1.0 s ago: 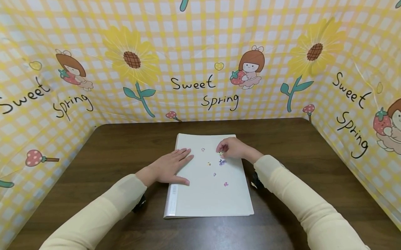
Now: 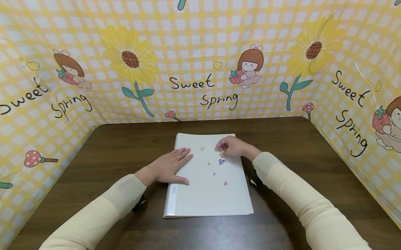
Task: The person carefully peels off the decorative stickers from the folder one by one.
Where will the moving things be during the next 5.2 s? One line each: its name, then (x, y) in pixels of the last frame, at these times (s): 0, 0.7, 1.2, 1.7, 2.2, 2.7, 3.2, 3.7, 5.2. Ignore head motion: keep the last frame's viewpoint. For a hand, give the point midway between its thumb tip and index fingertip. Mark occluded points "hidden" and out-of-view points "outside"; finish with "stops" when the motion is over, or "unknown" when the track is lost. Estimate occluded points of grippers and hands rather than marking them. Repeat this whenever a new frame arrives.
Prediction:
small green and yellow sticker: (221, 152) (221, 152) (221, 152) (222, 152) (230, 145) (237, 137) (244, 134) (248, 134) (247, 137)
right hand: (212, 153) (213, 154) (213, 153) (215, 149) (223, 143) (231, 137) (239, 136) (242, 134) (241, 138)

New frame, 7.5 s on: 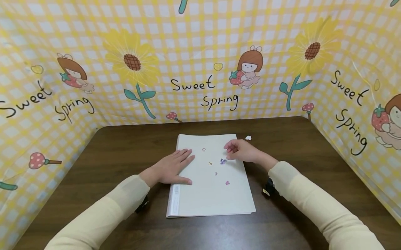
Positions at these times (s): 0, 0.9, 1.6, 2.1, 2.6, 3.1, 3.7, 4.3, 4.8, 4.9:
purple cartoon sticker: (223, 162) (223, 161) (223, 161) (223, 161) (224, 161) (223, 160) (223, 160) (223, 158) (228, 154) (229, 153)
right hand: (219, 153) (215, 160) (216, 162) (216, 162) (217, 162) (216, 160) (217, 160) (219, 155) (223, 152) (224, 151)

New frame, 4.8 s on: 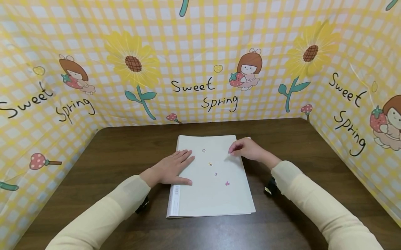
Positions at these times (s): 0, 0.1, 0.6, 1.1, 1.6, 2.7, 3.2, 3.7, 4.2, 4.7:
purple cartoon sticker: (227, 155) (229, 154) (236, 148) (248, 141) (257, 136) (257, 139) stops
right hand: (223, 153) (224, 152) (231, 148) (242, 141) (250, 136) stops

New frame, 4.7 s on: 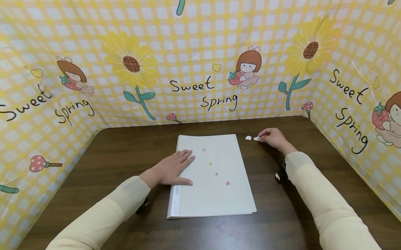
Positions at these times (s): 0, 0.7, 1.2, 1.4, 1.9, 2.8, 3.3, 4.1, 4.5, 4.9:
right hand: (251, 138) (244, 140) (235, 146) (230, 150) (220, 165) (221, 182) stops

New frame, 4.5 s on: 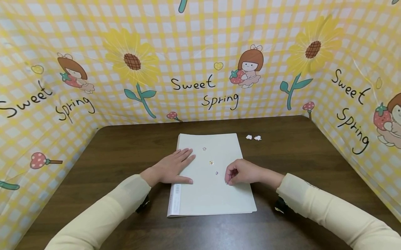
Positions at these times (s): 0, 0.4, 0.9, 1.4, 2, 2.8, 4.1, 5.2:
small pink sticker: (227, 183) (227, 182) (226, 181) (229, 174) (237, 164) (253, 147) (268, 136) (267, 138)
right hand: (221, 183) (222, 182) (221, 179) (223, 173) (229, 163) (245, 146) (260, 135) (258, 137)

